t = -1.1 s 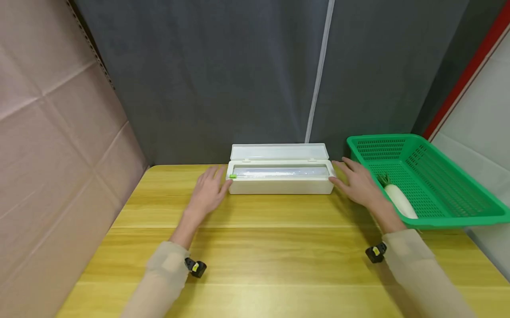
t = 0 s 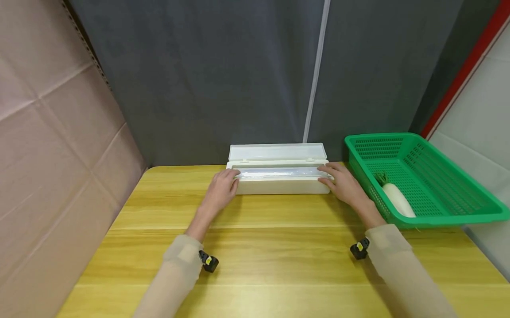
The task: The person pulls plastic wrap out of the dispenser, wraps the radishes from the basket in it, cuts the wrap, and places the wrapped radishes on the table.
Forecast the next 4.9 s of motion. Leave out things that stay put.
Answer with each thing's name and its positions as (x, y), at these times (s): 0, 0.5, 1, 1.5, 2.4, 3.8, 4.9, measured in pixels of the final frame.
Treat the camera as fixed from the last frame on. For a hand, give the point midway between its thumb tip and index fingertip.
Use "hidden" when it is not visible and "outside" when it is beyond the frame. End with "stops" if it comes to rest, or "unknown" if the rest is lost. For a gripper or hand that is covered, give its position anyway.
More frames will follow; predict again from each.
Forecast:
left hand: (238, 177) (235, 177) (238, 178) (238, 177) (237, 170) (237, 168) (236, 164)
right hand: (320, 175) (322, 175) (326, 174) (328, 168) (327, 163) (324, 163) (325, 156)

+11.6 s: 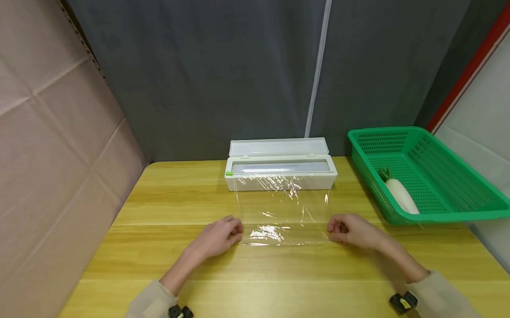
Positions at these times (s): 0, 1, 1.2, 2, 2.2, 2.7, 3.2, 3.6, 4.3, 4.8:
white radish with green top: (400, 194) (400, 194) (400, 194) (400, 194) (400, 194) (400, 194) (400, 189) (400, 187) (407, 169) (405, 160)
right hand: (330, 237) (347, 204) (357, 191) (397, 171) (402, 174) unknown

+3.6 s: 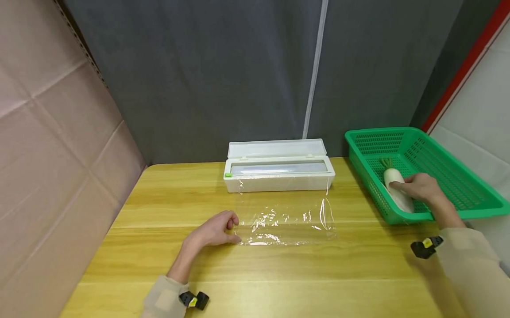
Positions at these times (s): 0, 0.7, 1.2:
white radish with green top: (397, 186) (403, 169) (401, 160)
right hand: (402, 190) (410, 166) (408, 158)

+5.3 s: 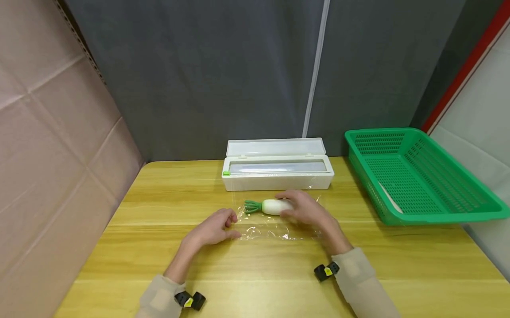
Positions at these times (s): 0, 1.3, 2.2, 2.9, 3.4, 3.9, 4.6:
clear plastic wrap sheet: (282, 214) (282, 212) (281, 213) (282, 212) (282, 207) (281, 202) (281, 197)
left hand: (237, 231) (237, 237) (233, 235) (233, 233) (231, 226) (230, 212) (232, 192)
right hand: (278, 207) (303, 213) (328, 231) (332, 232) (333, 222) (335, 207) (333, 192)

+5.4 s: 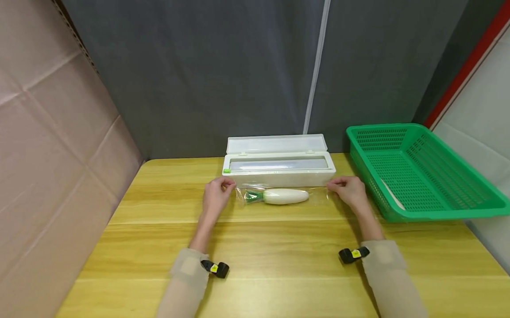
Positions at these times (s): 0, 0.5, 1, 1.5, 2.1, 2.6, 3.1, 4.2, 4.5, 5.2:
left hand: (234, 185) (234, 184) (233, 184) (233, 184) (226, 180) (222, 172) (228, 172) (235, 169) stops
right hand: (330, 186) (329, 185) (329, 183) (328, 184) (333, 178) (334, 169) (317, 171) (262, 171) (250, 172) (227, 171)

